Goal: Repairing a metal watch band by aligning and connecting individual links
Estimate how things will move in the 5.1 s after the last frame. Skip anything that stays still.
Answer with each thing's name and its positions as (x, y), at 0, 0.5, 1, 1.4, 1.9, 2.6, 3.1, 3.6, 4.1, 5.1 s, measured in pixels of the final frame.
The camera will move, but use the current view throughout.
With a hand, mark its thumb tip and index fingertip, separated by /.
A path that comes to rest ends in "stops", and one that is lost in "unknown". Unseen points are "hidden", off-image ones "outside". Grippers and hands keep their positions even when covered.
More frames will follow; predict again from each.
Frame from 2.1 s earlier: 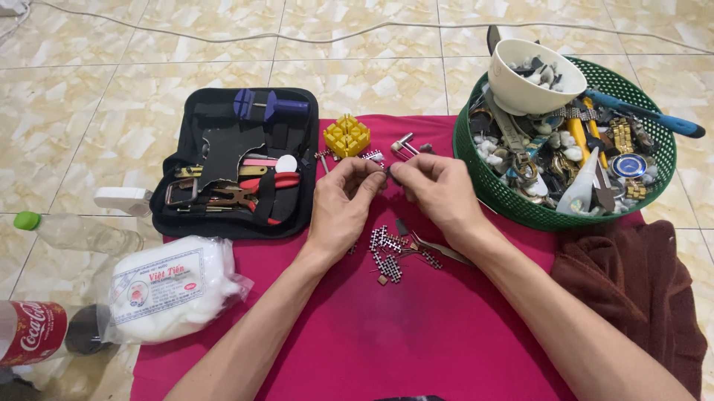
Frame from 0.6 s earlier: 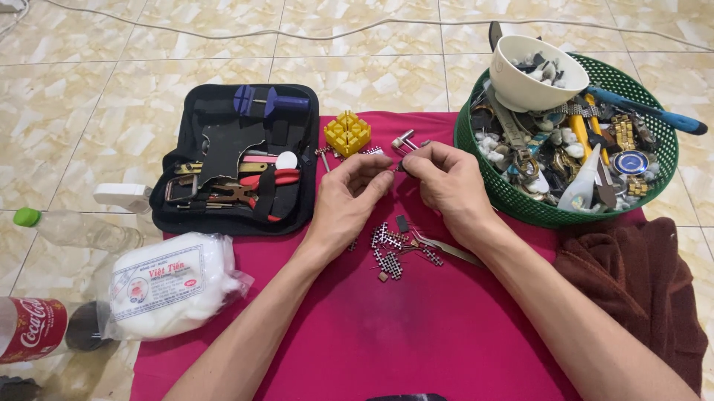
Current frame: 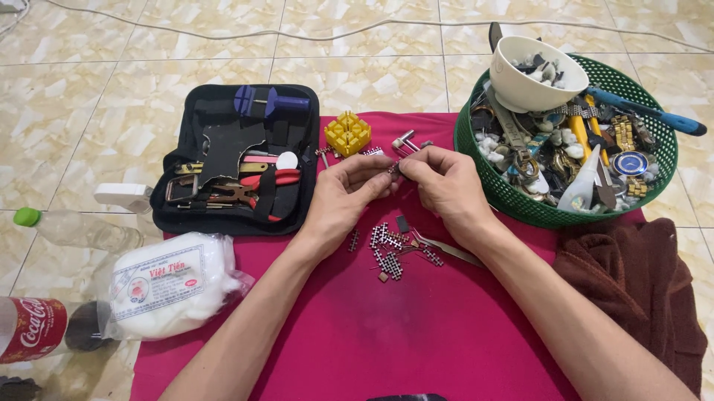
small dark sandpaper piece: (398, 168) (398, 177) (397, 181) hidden hidden hidden hidden hidden (401, 184) (403, 175)
right hand: (401, 166)/(399, 170) (402, 170)/(399, 176) (401, 178)/(400, 187) (401, 176)/(398, 183) (403, 172)/(399, 181) (404, 172)/(403, 181) (406, 171)/(406, 180) (404, 172)/(406, 181) (400, 175)/(404, 187) (404, 165)/(408, 180)

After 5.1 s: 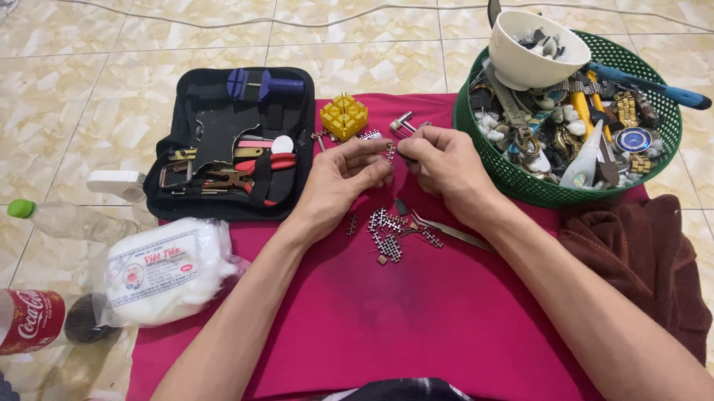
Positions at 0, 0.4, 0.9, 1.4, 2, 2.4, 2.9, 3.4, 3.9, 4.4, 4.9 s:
right hand: (401, 145)/(405, 160) (394, 149)/(397, 162) (394, 145)/(387, 152) (391, 156)/(396, 164) (390, 154)/(395, 163) (392, 156)/(397, 164) (393, 158)/(399, 166) (398, 151)/(403, 160) stops

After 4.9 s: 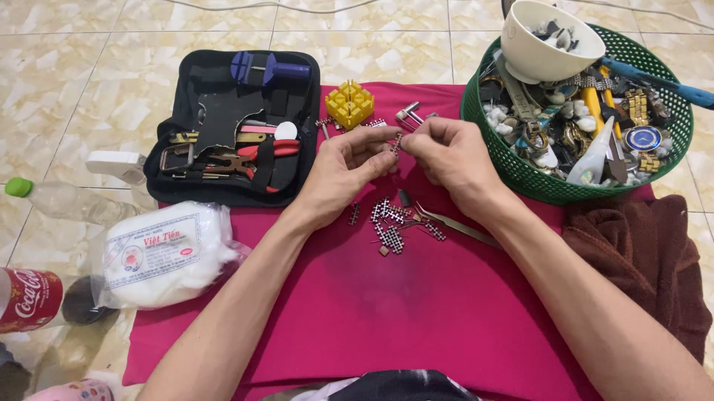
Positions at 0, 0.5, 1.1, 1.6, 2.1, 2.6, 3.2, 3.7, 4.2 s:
left hand: (394, 154)/(398, 130) (394, 158)/(399, 133) (394, 157)/(401, 131) (396, 157)/(405, 132) (385, 145)/(396, 126) stops

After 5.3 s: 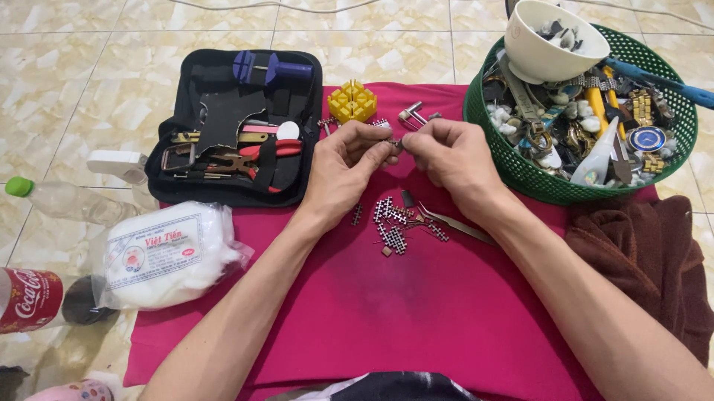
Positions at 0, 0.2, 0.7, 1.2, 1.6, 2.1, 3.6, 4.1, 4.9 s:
small dark sandpaper piece: hidden hidden (409, 138) (401, 146) (394, 152) (397, 149) hidden hidden hidden
left hand: (387, 144)/(391, 131) (386, 142)/(391, 130) (386, 141)/(391, 128) (388, 144)/(393, 129) (385, 140)/(391, 124) (396, 157)/(401, 130) (393, 157)/(401, 134) stops

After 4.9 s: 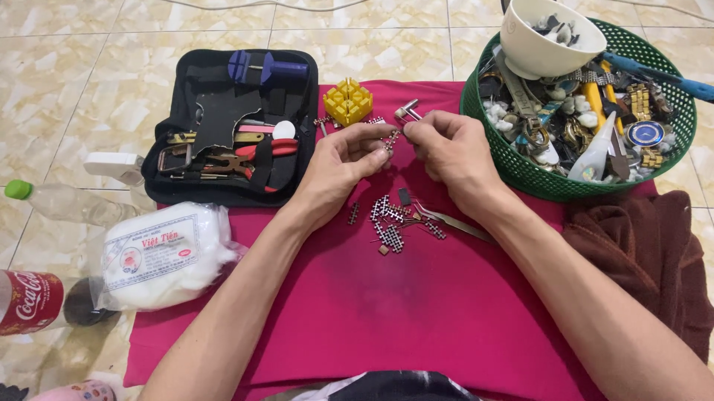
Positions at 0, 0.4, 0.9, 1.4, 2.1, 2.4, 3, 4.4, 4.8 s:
right hand: (407, 131)/(408, 140) (402, 135)/(405, 145) (399, 136)/(407, 147) (401, 139)/(405, 148) (400, 139)/(406, 150) (395, 142)/(404, 152) (399, 137)/(407, 149) (405, 130)/(411, 143) (399, 137)/(402, 149)

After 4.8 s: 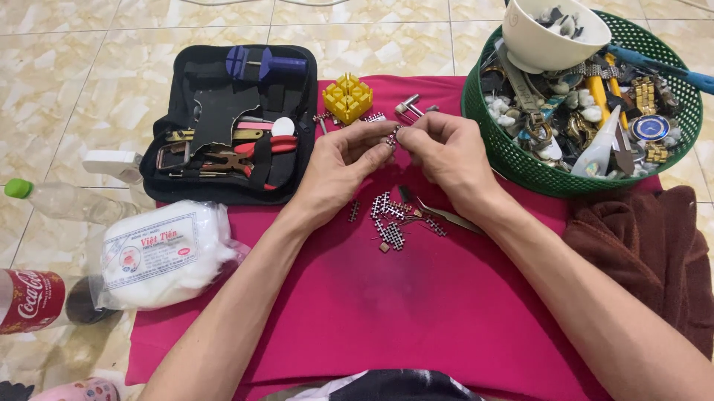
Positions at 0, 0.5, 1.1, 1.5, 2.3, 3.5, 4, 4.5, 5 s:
short silver watch band segment: (393, 136) (387, 128) (377, 124) stops
small dark sandpaper piece: hidden (400, 143) (386, 152) (388, 146) (390, 148) (399, 144) stops
left hand: (390, 144)/(397, 123) (374, 129)/(384, 113) (382, 135)/(381, 113) (379, 129)/(380, 107) (382, 133)/(377, 115) (388, 138)/(383, 121) stops
right hand: (400, 133)/(402, 145) (400, 135)/(394, 139) (387, 150)/(381, 157) (394, 147)/(387, 149) (396, 149)/(388, 148) (401, 141)/(402, 136) (400, 139)/(403, 131) stops

